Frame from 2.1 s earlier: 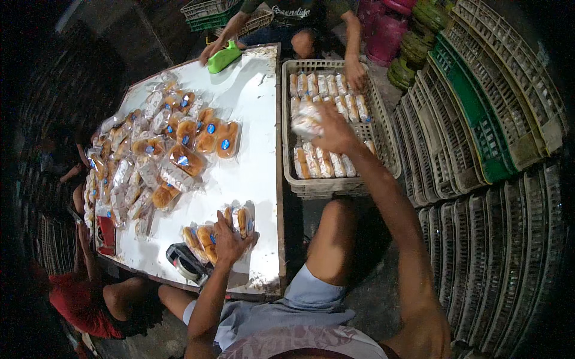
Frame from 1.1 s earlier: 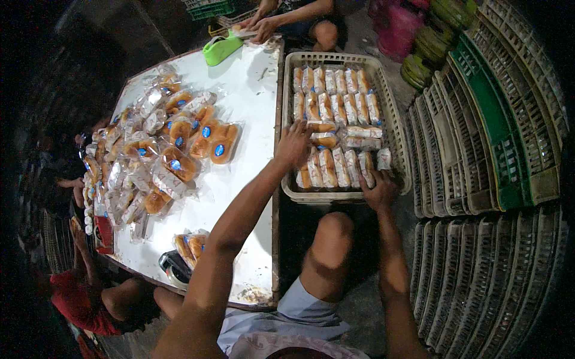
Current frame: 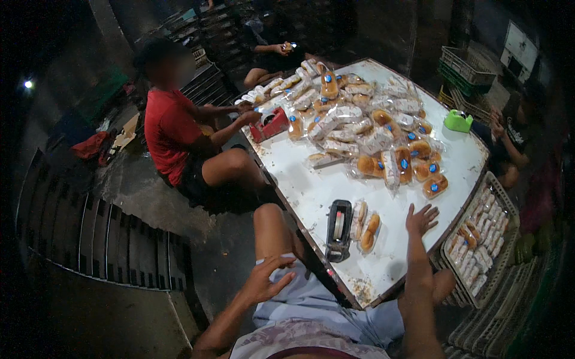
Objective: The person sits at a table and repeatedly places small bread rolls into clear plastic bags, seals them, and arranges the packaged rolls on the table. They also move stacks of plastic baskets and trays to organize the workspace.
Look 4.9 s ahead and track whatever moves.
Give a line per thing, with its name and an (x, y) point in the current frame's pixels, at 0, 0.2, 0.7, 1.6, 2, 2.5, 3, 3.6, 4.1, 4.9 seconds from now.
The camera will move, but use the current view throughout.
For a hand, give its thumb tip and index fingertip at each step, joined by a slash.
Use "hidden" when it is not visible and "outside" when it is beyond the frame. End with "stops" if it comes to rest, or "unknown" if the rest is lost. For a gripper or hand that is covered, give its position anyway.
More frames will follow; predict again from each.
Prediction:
bagged bread roll: (390, 169) (390, 169) (390, 169) (390, 169) (390, 169) (390, 169) (396, 219) (348, 275) (350, 261) (356, 265)
left hand: (293, 275)/(292, 262) (290, 256)/(288, 236) (328, 108)/(318, 103) (373, 103)/(372, 108) (402, 130)/(401, 137) (374, 223)/(375, 204) (350, 264)/(350, 245) (361, 286)/(371, 264) (361, 266)/(365, 251) (360, 266)/(362, 249)
right hand: (411, 205)/(433, 205) (408, 208)/(429, 206) (409, 213)/(430, 210) (405, 218)/(429, 212) (403, 217)/(426, 212) (403, 213)/(422, 204) (389, 225)/(406, 217) (373, 262)/(385, 250) (384, 252)/(388, 234) (367, 251)/(364, 244)

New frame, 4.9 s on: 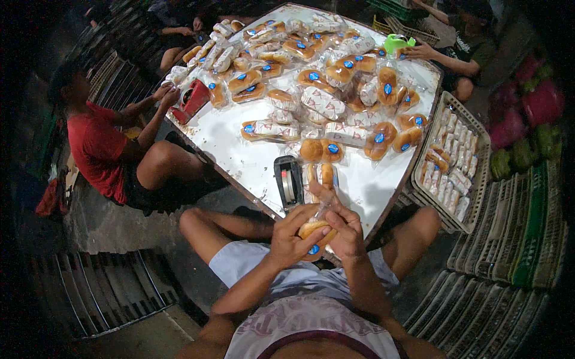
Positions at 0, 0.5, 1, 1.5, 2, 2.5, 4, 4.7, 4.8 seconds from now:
bagged bread roll: (315, 237) (310, 256) (291, 253) (273, 228) (290, 230) (353, 181) (344, 183) stops
bagged bread roll: (322, 151) (322, 151) (322, 151) (322, 151) (322, 151) (329, 150) (299, 222) (302, 242) (301, 242)
left hand: (325, 228)/(321, 207) (307, 226)/(309, 224) (289, 232)/(286, 227) (286, 233)/(274, 205) (299, 242)/(292, 211) (333, 162)/(328, 143) (275, 184)/(279, 186) (318, 228)/(313, 217) (316, 226)/(310, 217)
right hand: (327, 210)/(322, 202) (311, 228)/(313, 221) (296, 247)/(298, 229) (292, 205)/(298, 208) (299, 250)/(308, 246) (354, 187)/(362, 181) (299, 236)/(315, 207) (321, 215)/(315, 207) (320, 214)/(317, 206)

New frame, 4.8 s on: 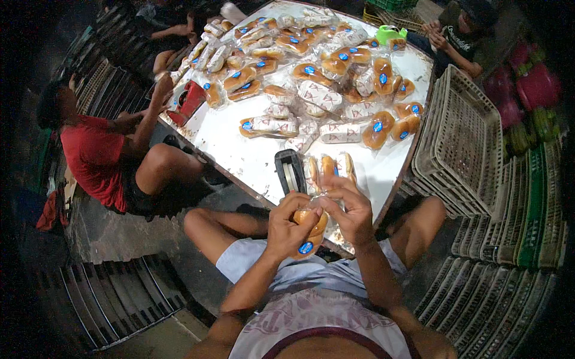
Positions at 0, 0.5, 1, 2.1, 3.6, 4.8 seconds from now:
bagged bread roll: (307, 232) (308, 243) (295, 230) (297, 224) (362, 167) (362, 167)
bagged bread roll: (341, 134) (341, 134) (341, 134) (341, 134) (327, 217) (311, 237)
left hand: (322, 215)/(316, 206) (306, 211)/(308, 211) (306, 232)/(293, 209) (304, 235)/(297, 207) (314, 175)/(318, 179) (319, 210)/(317, 208)
right hand: (325, 202)/(322, 194) (312, 211)/(318, 211) (298, 230)/(296, 205) (305, 238)/(317, 234) (336, 206)/(326, 191) (325, 199)/(327, 190)

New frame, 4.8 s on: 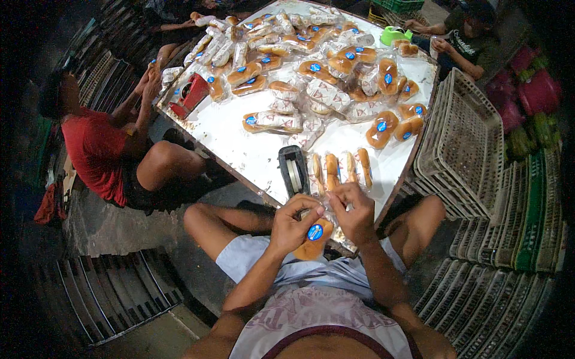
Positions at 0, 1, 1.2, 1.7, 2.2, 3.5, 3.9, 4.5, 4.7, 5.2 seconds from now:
bagged bread roll: (314, 237) (291, 228) (279, 222) (283, 218) (308, 234) (382, 165) (377, 167) stops
bagged bread roll: (279, 121) (279, 121) (279, 121) (279, 121) (279, 121) (284, 130) (313, 218) (310, 224) (315, 230) (312, 230)
left hand: (321, 211)/(320, 209) (308, 236)/(296, 209) (295, 228)/(281, 204) (298, 227)/(285, 204) (312, 233)/(318, 215) (284, 138)/(274, 127) (295, 186)/(301, 182) (295, 183)/(300, 187) (305, 187)/(304, 181) (324, 215)/(322, 204)
right hand: (328, 200)/(330, 191) (299, 229)/(295, 205) (299, 196)/(307, 190) (317, 215)/(326, 217) (319, 236)/(317, 216) (358, 186)/(381, 162) (312, 233)/(311, 210) (316, 216)/(333, 186) (314, 211)/(318, 191) (337, 201)/(332, 192)

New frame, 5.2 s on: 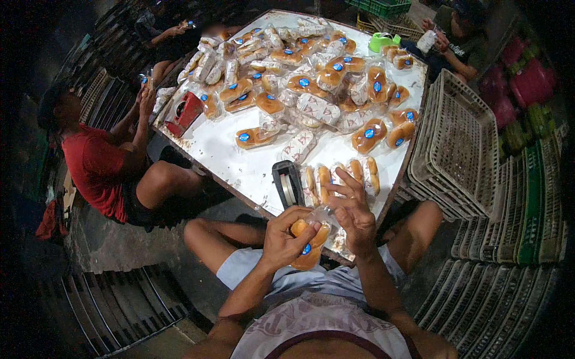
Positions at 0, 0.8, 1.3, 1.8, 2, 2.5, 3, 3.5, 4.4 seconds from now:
bagged bread roll: (308, 242) (308, 251) (299, 254) (298, 248) (290, 248) (298, 252) (294, 250) (289, 238) (309, 252)
left hand: (318, 227)/(316, 217) (308, 221)/(310, 222) (300, 233)/(289, 225) (312, 258)/(300, 228) (305, 257)/(295, 231) (310, 261)/(304, 235) (304, 259)/(298, 234) (301, 247)/(292, 221) (305, 239)/(317, 227)
right hand: (330, 213)/(325, 205) (316, 221)/(322, 220) (299, 250)/(292, 230) (314, 227)/(306, 215) (322, 204)/(327, 193) (294, 212)/(300, 212) (295, 218)/(298, 222) (311, 227)/(317, 228) (314, 250)/(303, 232)

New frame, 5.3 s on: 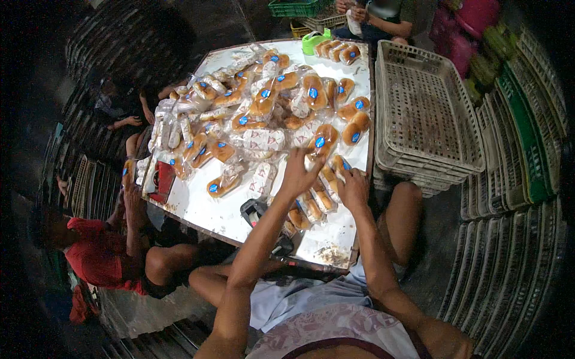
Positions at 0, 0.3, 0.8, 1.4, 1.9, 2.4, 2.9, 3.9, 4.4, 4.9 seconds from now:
bagged bread roll: (322, 143) (318, 146) (304, 257) (281, 247) (283, 266) (296, 264) (298, 277) (280, 286) (259, 274) (272, 269)
left hand: (321, 163)/(308, 152) (323, 155)/(303, 146) (306, 266)/(300, 245) (281, 245)/(277, 229) (260, 238)/(263, 236) (299, 259)/(291, 246) (297, 257)/(294, 254) (281, 275)/(263, 263) (275, 277)/(255, 256) (283, 275)/(268, 252)
right hand: (339, 182)/(341, 161) (327, 194)/(341, 170) (293, 227)/(303, 220) (284, 267)/(280, 240) (278, 255)/(282, 226) (296, 248)/(289, 243) (296, 245)/(300, 241) (282, 283)/(275, 264) (272, 244)/(281, 245) (287, 275)/(297, 274)

